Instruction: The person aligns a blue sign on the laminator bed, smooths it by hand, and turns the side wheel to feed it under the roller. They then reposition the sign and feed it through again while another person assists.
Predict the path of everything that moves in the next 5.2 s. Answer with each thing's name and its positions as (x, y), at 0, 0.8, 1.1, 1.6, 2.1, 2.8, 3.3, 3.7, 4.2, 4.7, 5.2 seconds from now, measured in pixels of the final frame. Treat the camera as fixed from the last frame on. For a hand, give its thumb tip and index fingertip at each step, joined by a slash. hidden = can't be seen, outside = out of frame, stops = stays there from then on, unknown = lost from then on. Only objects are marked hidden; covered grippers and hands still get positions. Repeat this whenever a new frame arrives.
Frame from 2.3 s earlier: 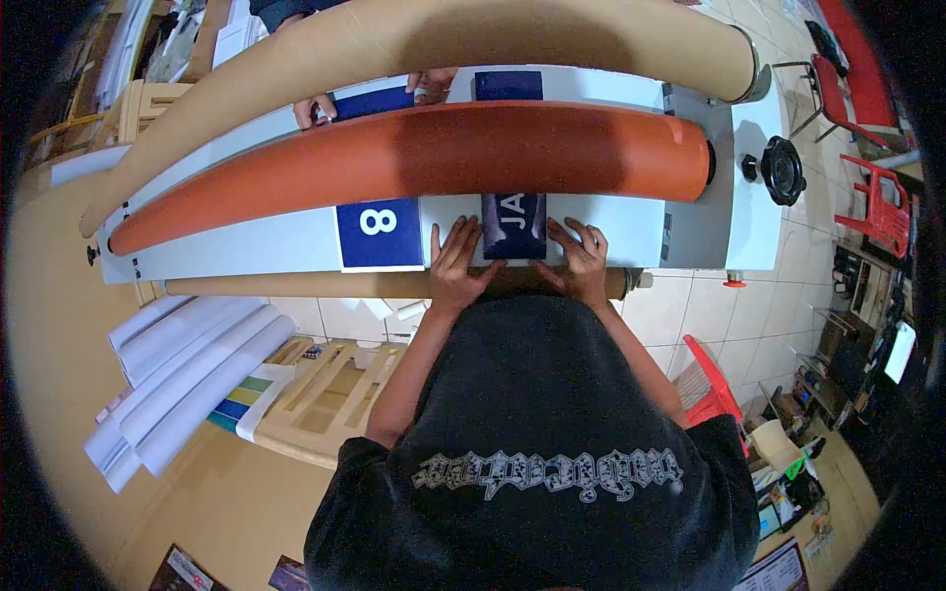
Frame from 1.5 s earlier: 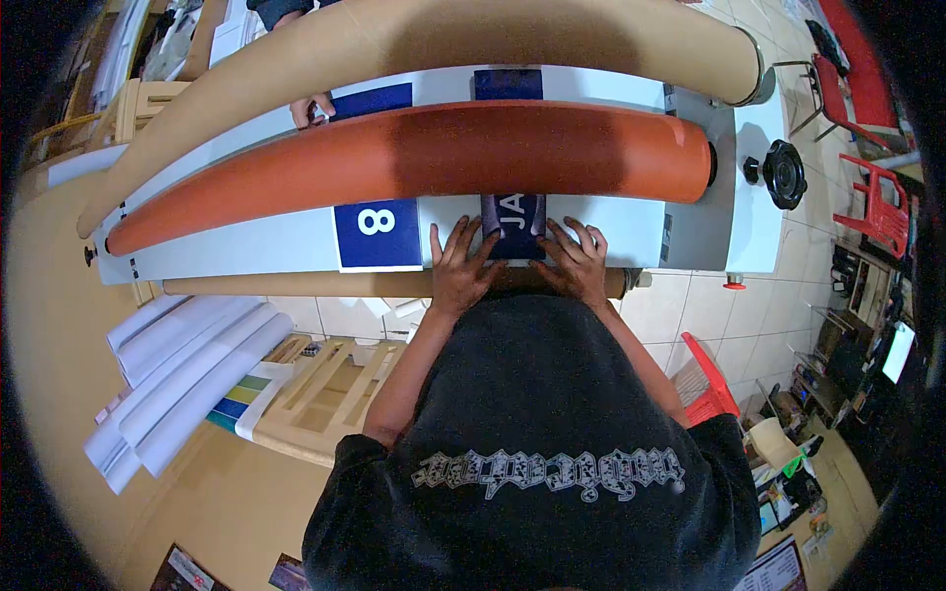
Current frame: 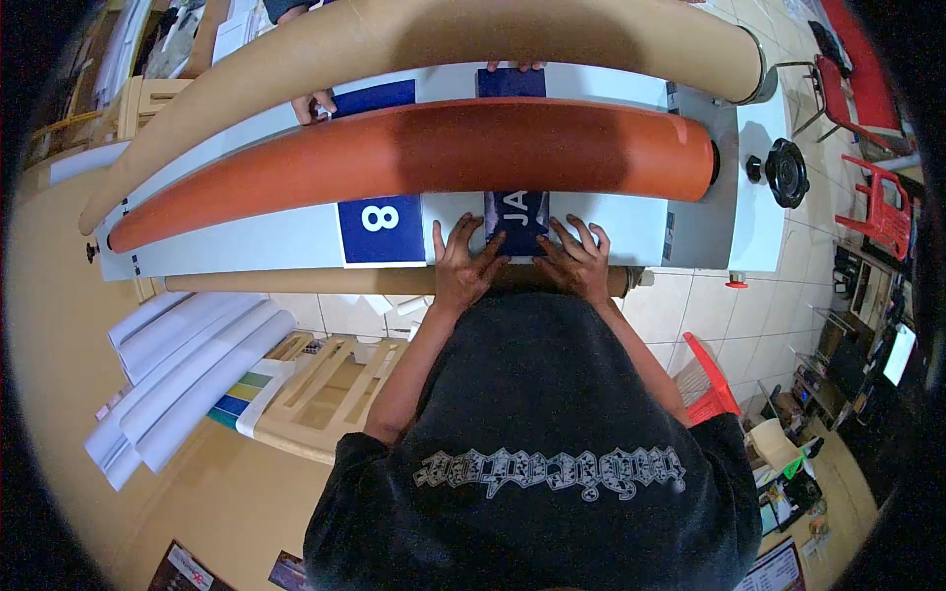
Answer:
left hand: (503, 258)/(503, 234) (512, 247)/(520, 215) (517, 250)/(521, 215) (520, 261)/(519, 215) (518, 263)/(513, 216) (517, 258)/(498, 206) (490, 258)/(456, 209) (485, 259)/(451, 213) (474, 262)/(449, 219) (475, 259)/(452, 218) (494, 262)/(484, 220)

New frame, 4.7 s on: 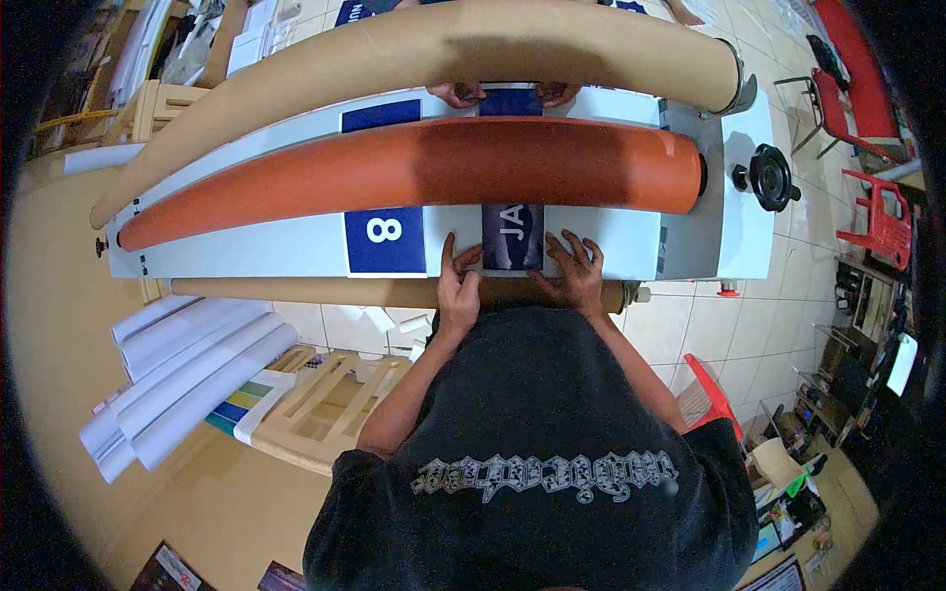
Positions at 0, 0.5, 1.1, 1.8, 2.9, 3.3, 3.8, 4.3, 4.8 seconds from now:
left hand: (472, 272)/(451, 232) (490, 274)/(481, 233) (526, 289)/(518, 250) (522, 292)/(512, 256) (445, 242)/(480, 243) (442, 258)/(480, 266) (450, 294)/(484, 302) (465, 298)/(497, 309) (465, 303)/(497, 312)
right hand: (535, 270)/(549, 238) (536, 273)/(550, 243) (539, 280)/(544, 248) stops

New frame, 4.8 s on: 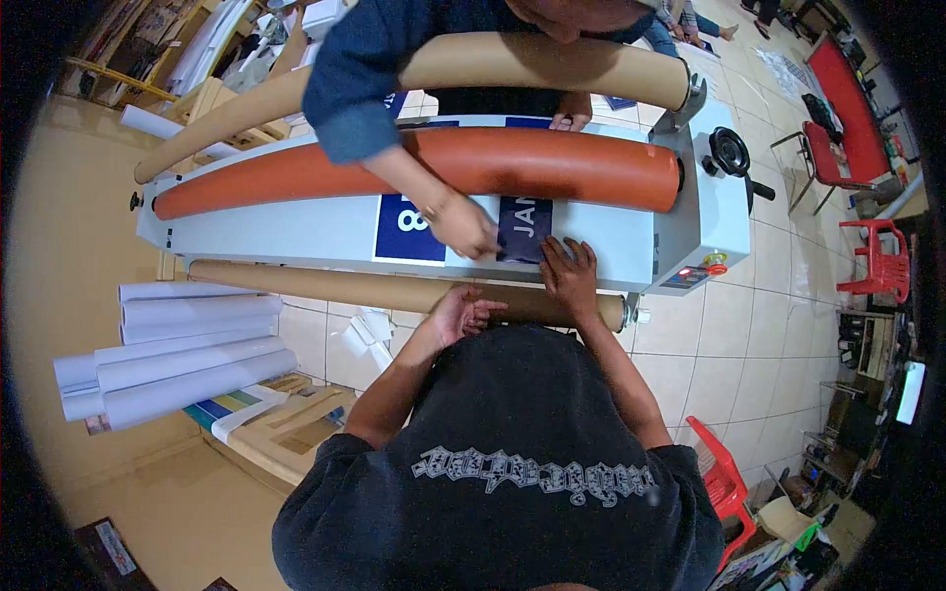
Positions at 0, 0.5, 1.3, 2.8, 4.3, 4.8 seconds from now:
left hand: (477, 289)/(506, 304) (482, 291)/(507, 308) (483, 295)/(505, 310) (484, 306)/(480, 301) (534, 283)/(529, 256) (535, 282)/(527, 256)
right hand: (545, 264)/(546, 243) (547, 264)/(547, 243) (574, 263)/(579, 240) (551, 272)/(552, 261) (557, 281)/(548, 246) (746, 178)/(711, 129)

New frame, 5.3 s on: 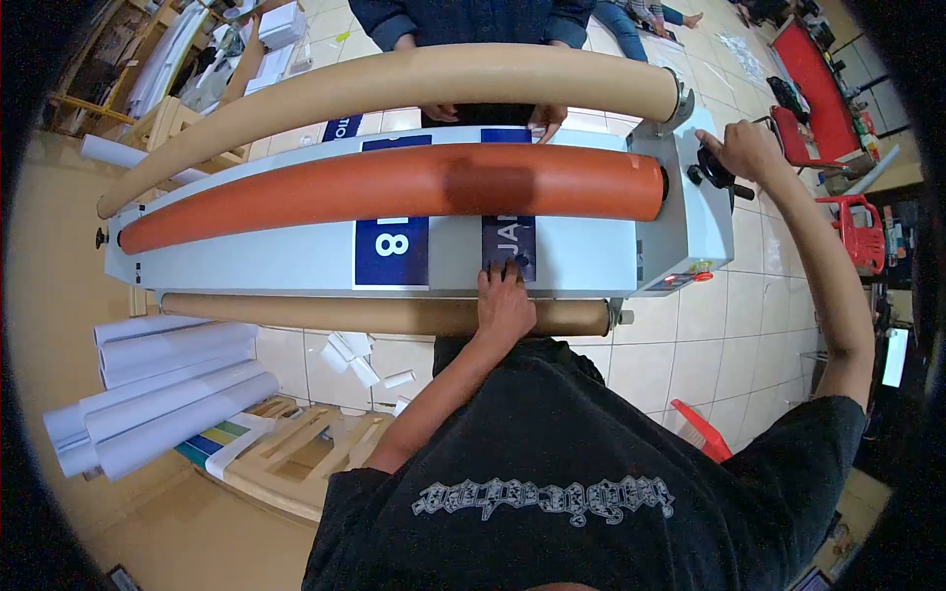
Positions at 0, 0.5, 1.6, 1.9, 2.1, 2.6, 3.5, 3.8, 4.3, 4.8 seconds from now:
left hand: (524, 301)/(514, 275) (524, 301)/(513, 273) (528, 298)/(517, 262) (523, 296)/(514, 262) (503, 294)/(487, 260) (489, 297)/(474, 269) (484, 286)/(475, 267) (484, 286)/(475, 268) (517, 286)/(511, 255) (526, 287)/(510, 250)
right hand: (701, 146)/(735, 147) (718, 186)/(710, 146) (724, 197)/(696, 137) (719, 198)/(696, 137) (710, 184)/(706, 127) (542, 295)/(550, 274) stops

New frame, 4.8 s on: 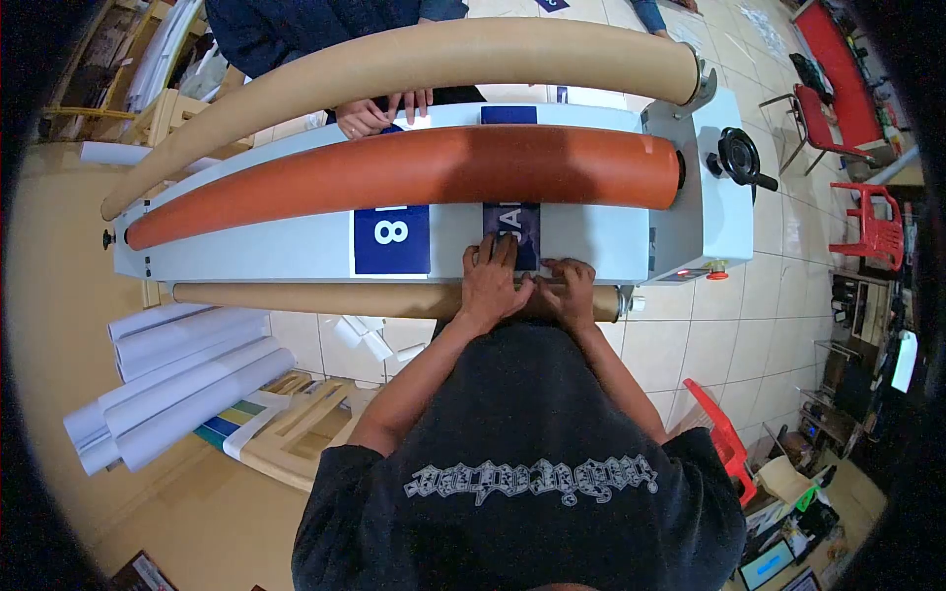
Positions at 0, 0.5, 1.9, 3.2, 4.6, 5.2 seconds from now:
left hand: (528, 279)/(512, 239) (526, 280)/(511, 243) (525, 276)/(511, 243) (477, 267)/(471, 243) (470, 270)/(464, 251) (466, 351)/(458, 343)
right hand: (541, 281)/(549, 265) (756, 184)/(713, 134) (750, 188)/(736, 128) (547, 283)/(551, 260) (551, 280)/(552, 263) (733, 191)/(716, 141)

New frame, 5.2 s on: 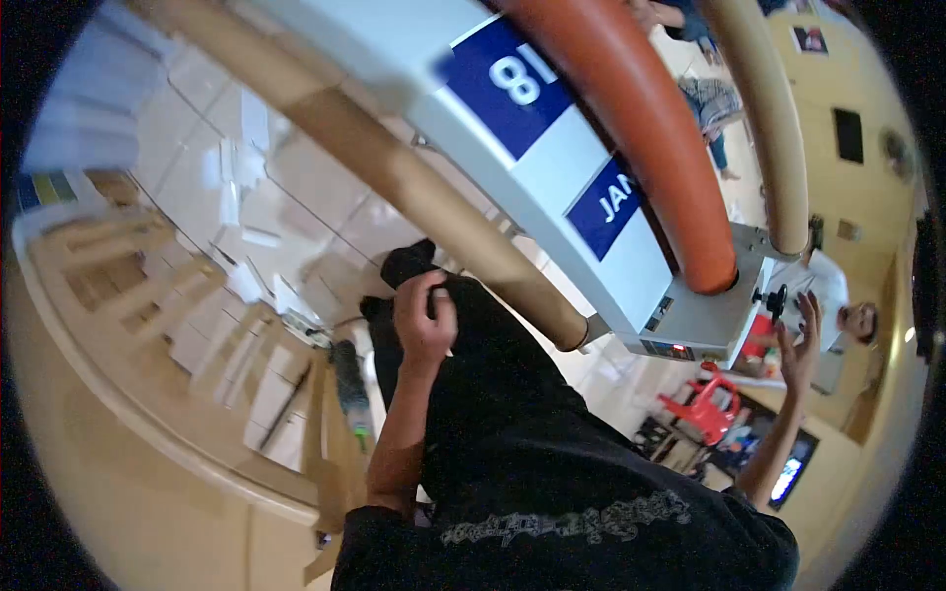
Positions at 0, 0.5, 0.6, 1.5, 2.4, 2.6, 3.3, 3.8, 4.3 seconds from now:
left hand: (438, 290)/(438, 273) (444, 318)/(440, 310) (433, 318)/(431, 311) (438, 306)/(436, 297) (435, 308)/(433, 299) (435, 308)/(433, 300) (434, 308)/(433, 299) (435, 308)/(433, 300) (429, 305)/(423, 293)
right hand: (785, 323)/(803, 292) (786, 319)/(797, 281) (786, 313)/(792, 292) (773, 277)/(769, 312) (781, 280)/(776, 315) (788, 279)/(777, 318) (808, 282)/(789, 307) (790, 284)/(785, 297) (785, 277)/(778, 307)

